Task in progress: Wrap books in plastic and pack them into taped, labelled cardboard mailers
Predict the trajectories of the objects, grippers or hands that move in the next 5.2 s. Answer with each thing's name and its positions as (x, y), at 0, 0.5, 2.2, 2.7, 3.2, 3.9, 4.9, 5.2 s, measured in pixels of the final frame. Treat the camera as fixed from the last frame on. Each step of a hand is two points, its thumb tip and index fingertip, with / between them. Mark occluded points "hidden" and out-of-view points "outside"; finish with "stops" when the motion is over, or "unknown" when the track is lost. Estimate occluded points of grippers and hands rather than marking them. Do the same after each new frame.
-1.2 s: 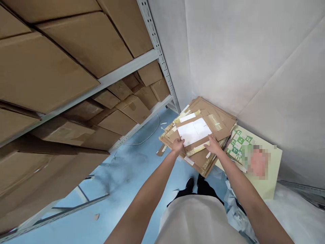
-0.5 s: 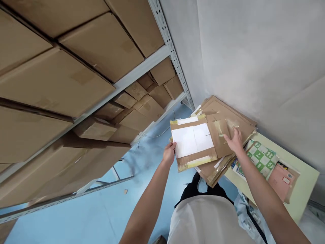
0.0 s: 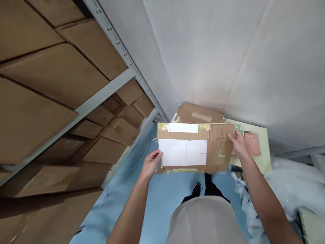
small cardboard box with white labels: (196, 148) (253, 199) outside outside outside outside outside outside
left hand: (163, 152)/(165, 151) (235, 169)/(243, 164) outside outside outside outside outside outside
right hand: (227, 134)/(228, 130) (299, 224)/(299, 221) outside outside outside outside outside outside

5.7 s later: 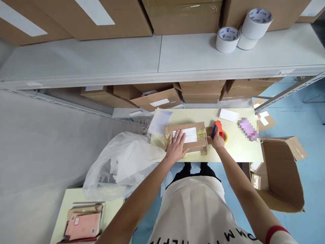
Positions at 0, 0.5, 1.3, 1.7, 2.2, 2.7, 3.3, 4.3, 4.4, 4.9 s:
small cardboard box with white labels: (186, 138) (190, 146) (184, 151) (184, 151) (184, 151) (185, 150) (192, 147) (194, 143) (192, 143) (191, 144)
orange and blue tape dispenser: (218, 131) (213, 132) (179, 151) (181, 153) (184, 149) (186, 149) (212, 146) (237, 145) (232, 145) (224, 145)
left hand: (189, 148)/(186, 133) (190, 155)/(191, 139) (182, 134)/(185, 137) (168, 137)/(167, 140) unknown
right hand: (209, 136)/(217, 128) (227, 131)/(223, 125) (198, 136)/(200, 137) (198, 139)/(202, 139) (200, 139)/(203, 138) (200, 138)/(203, 138) (219, 140)/(221, 140) (233, 144)/(232, 143) (231, 144)/(232, 144) (220, 142)/(223, 145)

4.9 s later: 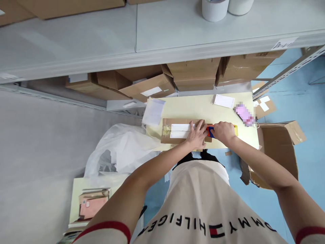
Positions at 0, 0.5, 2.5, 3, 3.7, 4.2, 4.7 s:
small cardboard box with white labels: (183, 132) (179, 133) (179, 129) (178, 130) (174, 139) stops
orange and blue tape dispenser: (214, 131) (223, 129) (222, 137) stops
left hand: (206, 143)/(209, 133) (204, 140)/(204, 127) (158, 123)/(163, 118) (161, 144)/(162, 126) (150, 127)/(148, 117) (157, 144)/(161, 132) (166, 154)/(162, 130)
right hand: (212, 129)/(216, 132) (226, 128)/(229, 126) (201, 124)/(205, 117) (195, 145)/(204, 131) (207, 134)/(212, 124) (196, 144)/(194, 142) (197, 138)/(193, 129)

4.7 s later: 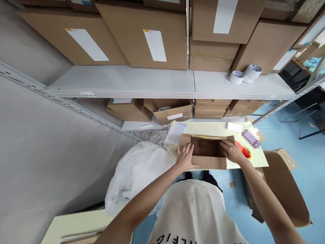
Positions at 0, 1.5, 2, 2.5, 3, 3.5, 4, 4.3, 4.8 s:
small cardboard box with white labels: (208, 151) (212, 145) (214, 145) (213, 147) (211, 147) (213, 146) stops
plastic-wrapped white book: (176, 134) (175, 131) (172, 129) (208, 125) (221, 145) (222, 144) (218, 144) (220, 144) (220, 142)
left hand: (198, 167)/(194, 145) (172, 140)/(166, 137) (165, 136)/(164, 134) (187, 129)/(186, 126) (204, 141)/(205, 138) (204, 147)/(200, 135) (192, 165)/(191, 161) (207, 145)/(207, 147) (186, 144)/(181, 146)
right hand: (225, 151)/(220, 144) (196, 163)/(190, 153) (195, 164)/(190, 150) (222, 160)/(233, 145) (222, 159)/(232, 146) (223, 160)/(232, 146) (223, 159)/(231, 146) (223, 160)/(231, 147) (233, 152)/(238, 146)

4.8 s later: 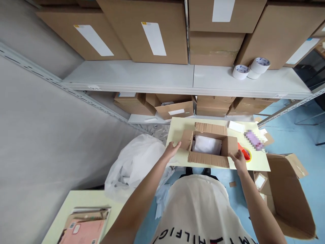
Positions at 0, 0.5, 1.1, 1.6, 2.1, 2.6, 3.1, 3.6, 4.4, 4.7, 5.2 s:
orange and blue tape dispenser: (244, 152) (244, 152) (244, 152) (244, 152) (244, 152) (239, 149) (236, 135) (219, 137) (219, 138) (218, 138) (220, 140)
left hand: (181, 140)/(177, 142) (196, 159)/(195, 141) (192, 144)/(192, 133) (192, 144)/(190, 130) (203, 155)/(206, 139) (203, 154)/(205, 138) (204, 154)/(206, 139) (207, 137)/(206, 133) (203, 131)/(208, 137) (207, 133)/(208, 137) (186, 138)/(187, 142)
right hand: (230, 153)/(236, 147) (231, 163)/(224, 148) (223, 147)/(227, 138) (222, 139)/(220, 139) (225, 144)/(224, 140) (237, 156)/(239, 151) (240, 140)/(239, 135) (223, 131)/(222, 135) (223, 132)/(222, 136) (221, 133)/(221, 136) (224, 135)/(224, 138)

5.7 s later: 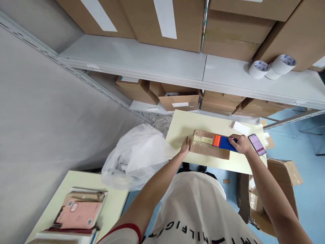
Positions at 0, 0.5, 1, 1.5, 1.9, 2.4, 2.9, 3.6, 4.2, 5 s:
small cardboard box with white labels: (213, 145) (215, 144) (215, 142) (219, 141) (217, 142) (223, 142) (218, 144) (204, 141) (206, 137) (242, 133)
orange and blue tape dispenser: (224, 142) (230, 143) (239, 147) (247, 151) (252, 149) (244, 148) (243, 151) stops
right hand: (229, 138)/(228, 140) (234, 139)/(234, 142) (242, 143)/(239, 145) (245, 148)/(245, 150) (234, 146)/(236, 149) (243, 153)/(242, 146) (221, 158)/(227, 142) (218, 136)/(216, 137) (235, 155)/(236, 152) (238, 155)/(238, 155)

